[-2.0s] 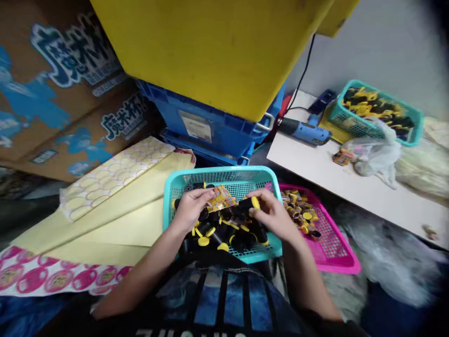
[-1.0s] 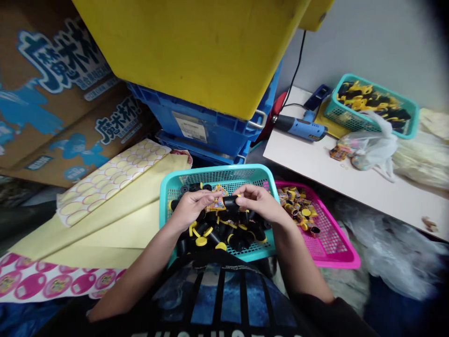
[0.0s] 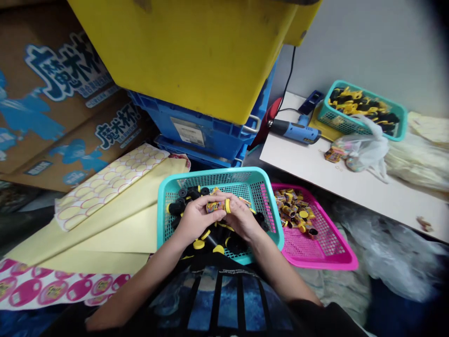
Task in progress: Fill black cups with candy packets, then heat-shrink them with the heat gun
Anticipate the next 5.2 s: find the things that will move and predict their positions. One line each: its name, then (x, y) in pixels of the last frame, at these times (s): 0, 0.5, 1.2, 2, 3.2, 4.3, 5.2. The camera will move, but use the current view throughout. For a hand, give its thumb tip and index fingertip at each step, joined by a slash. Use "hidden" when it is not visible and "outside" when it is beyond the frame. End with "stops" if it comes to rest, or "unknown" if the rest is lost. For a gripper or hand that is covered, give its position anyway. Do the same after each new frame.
colorful printed candy wrapper: hidden hidden hidden (215, 195) (209, 199) (206, 198) (213, 198)
left hand: (227, 213)/(224, 200) (235, 212)/(236, 202) (211, 204)/(211, 203) (212, 196)/(209, 186) (207, 193)/(208, 192) (204, 191)/(206, 192) (211, 192)/(214, 191)
right hand: (229, 202)/(218, 196) (235, 205)/(226, 194) (248, 196)/(248, 192) (220, 199)/(222, 205) unknown

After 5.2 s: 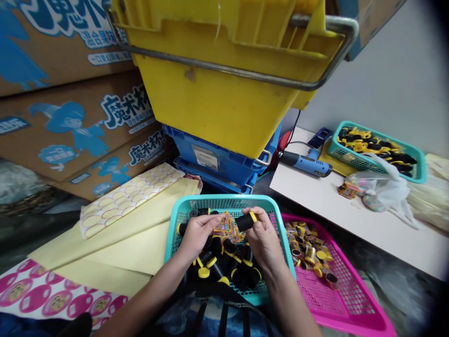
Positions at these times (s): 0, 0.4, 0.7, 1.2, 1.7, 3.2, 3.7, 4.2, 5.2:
teal basket of black cups and wrappers: (228, 248) (228, 248) (228, 248) (228, 248) (228, 248) hidden hidden (209, 224) (237, 228)
pink basket of wrapped cups: (331, 276) (331, 276) (331, 276) (331, 276) (331, 276) (300, 277) (323, 290) (308, 280) (343, 283)
black cup with yellow lid: (246, 221) (239, 224) (231, 227) (229, 234) (244, 244) hidden hidden hidden hidden
colorful printed candy wrapper: (223, 224) (222, 224) (224, 226) (224, 234) (238, 241) hidden hidden hidden hidden
left hand: (222, 217)/(224, 216) (221, 216)/(224, 215) (227, 219)/(228, 219) (235, 240)/(232, 229) (249, 244)/(241, 224) unknown
right hand: (255, 221)/(251, 212) (243, 230)/(244, 220) (235, 234)/(237, 223) (240, 232)/(228, 228) (244, 260)/(246, 239) outside/(279, 315) outside/(289, 314) (284, 331)/(278, 308) (278, 247)/(278, 229)

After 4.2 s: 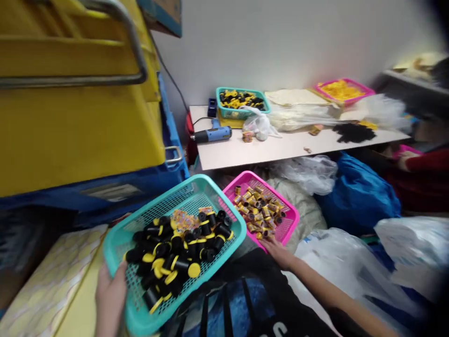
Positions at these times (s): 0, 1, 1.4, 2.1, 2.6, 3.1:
teal basket of black cups and wrappers: (174, 248) (193, 233) stops
black cup with yellow lid: hidden (228, 209) (222, 208) (211, 203) (208, 215) (204, 223)
left hand: (128, 259)/(120, 255) (187, 215)/(189, 218) (205, 222)/(186, 202) (194, 221)/(192, 218) (195, 221)/(198, 216) (209, 226)/(201, 219)
right hand: (269, 252)/(260, 243) (229, 216)/(223, 202) (215, 206)/(211, 209) (215, 202)/(206, 196) (211, 213)/(207, 208) (212, 209)/(196, 213)

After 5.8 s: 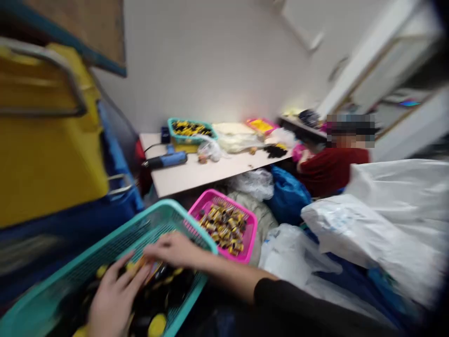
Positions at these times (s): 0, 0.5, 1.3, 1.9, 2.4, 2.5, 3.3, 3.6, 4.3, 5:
black cup with yellow lid: hidden hidden (149, 281) (147, 286) (160, 280) (162, 275) hidden hidden hidden hidden
colorful printed candy wrapper: (146, 269) (123, 289) (129, 304) (139, 293) (155, 285) (157, 280) hidden hidden hidden hidden
colorful printed candy wrapper: hidden hidden hidden hidden hidden hidden (159, 243) (165, 246) (132, 268) (127, 284)
left hand: (154, 254)/(140, 242) (112, 297)/(116, 287) (121, 301)/(131, 287) (155, 289)/(149, 273) (171, 277)/(162, 268) (175, 273)/(161, 262) (163, 241)/(159, 237) (178, 251)/(163, 227) (137, 262)/(122, 264) (120, 291)/(122, 283)
right hand: (139, 257)/(150, 263) (172, 265)/(157, 265) (157, 284)/(154, 268) (156, 289)/(154, 271) (168, 263)/(154, 268) (173, 270)/(155, 262) (216, 206)/(214, 205) (172, 239)/(170, 240) (154, 257)/(157, 257) (155, 244)/(152, 235)

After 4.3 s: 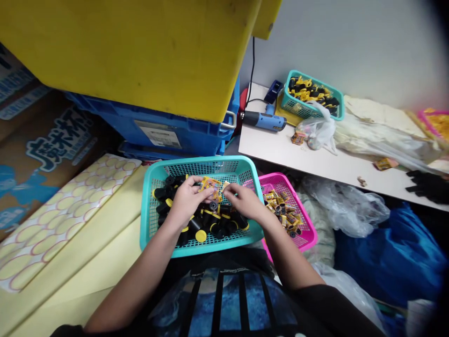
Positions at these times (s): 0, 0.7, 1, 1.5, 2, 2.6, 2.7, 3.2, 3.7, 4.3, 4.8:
black cup with yellow lid: hidden (229, 185) (218, 192) (217, 200) (207, 203) (246, 201) (275, 195) hidden hidden hidden hidden
colorful printed candy wrapper: (210, 190) (203, 197) (203, 198) (204, 203) (203, 204) (242, 202) (271, 195) hidden hidden hidden hidden
colorful printed candy wrapper: hidden hidden hidden hidden hidden hidden hidden (229, 189) (227, 191) (214, 196) (203, 193)
left hand: (216, 189)/(205, 182) (200, 198)/(200, 193) (200, 199)/(203, 194) (203, 200)/(209, 196) (214, 209)/(210, 197) (251, 211)/(252, 198) (258, 207)/(256, 179) (230, 186)/(229, 189) (244, 200)/(230, 177) (216, 196)/(208, 187) (199, 188)/(197, 187)
right hand: (222, 194)/(223, 195) (236, 187)/(233, 178) (224, 192)/(222, 184) (222, 195)/(221, 196) (218, 202)/(215, 195) (251, 199)/(239, 186) (276, 193)/(268, 185) (283, 200)/(278, 196) (232, 190)/(231, 195) (216, 213)/(208, 199) (250, 182)/(243, 175)

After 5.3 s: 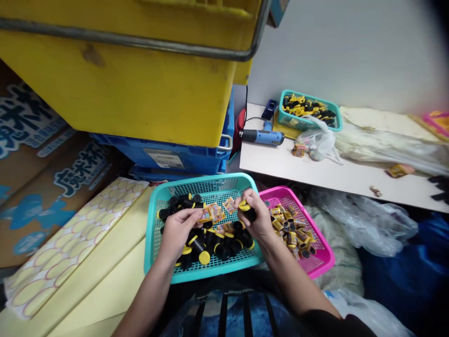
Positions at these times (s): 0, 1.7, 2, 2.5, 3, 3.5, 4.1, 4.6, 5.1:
black cup with yellow lid: (248, 212) (228, 205) (252, 201) (257, 214) (253, 218) (241, 225) hidden hidden hidden
colorful printed candy wrapper: (206, 214) hidden (223, 215) (246, 215) (248, 219) (236, 224) hidden hidden hidden
black cup with yellow lid: hidden hidden hidden hidden hidden hidden hidden (237, 222) (268, 224)
right hand: (248, 196)/(247, 200) (235, 200)/(227, 192) (260, 202)/(253, 193) (264, 216)/(256, 208) (265, 211)/(244, 204) (247, 237)/(239, 214) (235, 223)/(228, 214) (234, 230)/(236, 220) (267, 220)/(260, 211)

